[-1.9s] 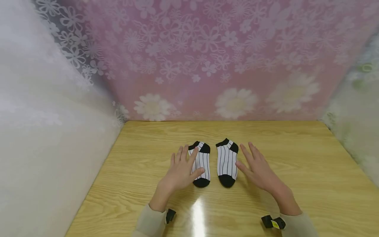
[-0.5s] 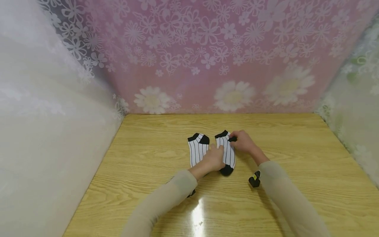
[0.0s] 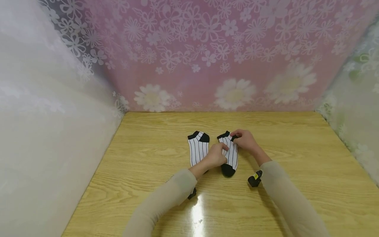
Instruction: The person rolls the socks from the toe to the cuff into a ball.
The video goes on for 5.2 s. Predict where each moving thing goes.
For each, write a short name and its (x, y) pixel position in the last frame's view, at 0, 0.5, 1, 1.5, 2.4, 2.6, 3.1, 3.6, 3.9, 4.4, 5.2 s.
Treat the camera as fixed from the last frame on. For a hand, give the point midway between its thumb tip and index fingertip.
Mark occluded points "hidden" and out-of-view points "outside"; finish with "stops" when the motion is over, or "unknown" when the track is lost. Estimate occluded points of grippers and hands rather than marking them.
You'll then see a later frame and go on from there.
white striped ankle sock with black toe, heel and cuff: (229, 153) (228, 151) (218, 148) (205, 151) (199, 153) stops
left hand: (230, 155) (229, 153) (218, 153) (207, 156) (200, 161) (200, 162) (201, 162) (203, 168) (204, 172) stops
right hand: (236, 138) (235, 135) (223, 133) (211, 136) (204, 137) (203, 137) (204, 137) (208, 157) (211, 170) (210, 175) (210, 171)

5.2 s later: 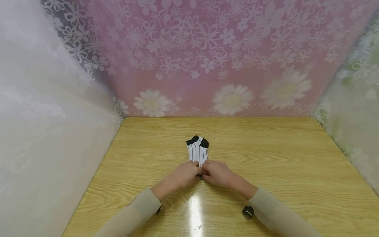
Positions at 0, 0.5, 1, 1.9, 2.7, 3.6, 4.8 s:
left hand: (204, 177) (204, 175) (202, 177) (202, 171) (202, 169) stops

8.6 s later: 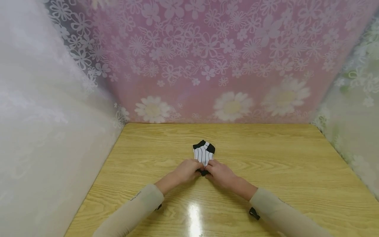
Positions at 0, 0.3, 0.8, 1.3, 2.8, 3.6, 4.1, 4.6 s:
left hand: (206, 173) (205, 172) (204, 170) (206, 168) (203, 165) (205, 164) stops
right hand: (210, 174) (209, 173) (210, 172) (211, 172) (211, 166) (212, 165) stops

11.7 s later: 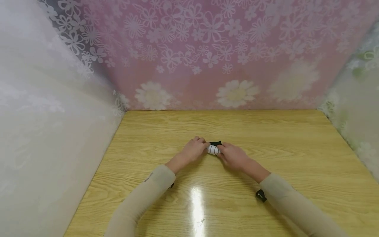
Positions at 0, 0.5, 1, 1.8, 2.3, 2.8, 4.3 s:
white striped ankle sock with black toe, heel and cuff: (214, 148) (214, 148) (213, 147) (215, 140) (214, 137) stops
white striped ankle sock with black toe, heel and cuff: (213, 149) (214, 149) (212, 147) (215, 139) (212, 135) stops
left hand: (212, 147) (212, 146) (208, 142) (219, 137) (217, 132) (218, 132) (221, 137)
right hand: (221, 153) (223, 152) (223, 152) (223, 148) (222, 138) (223, 137) (222, 146)

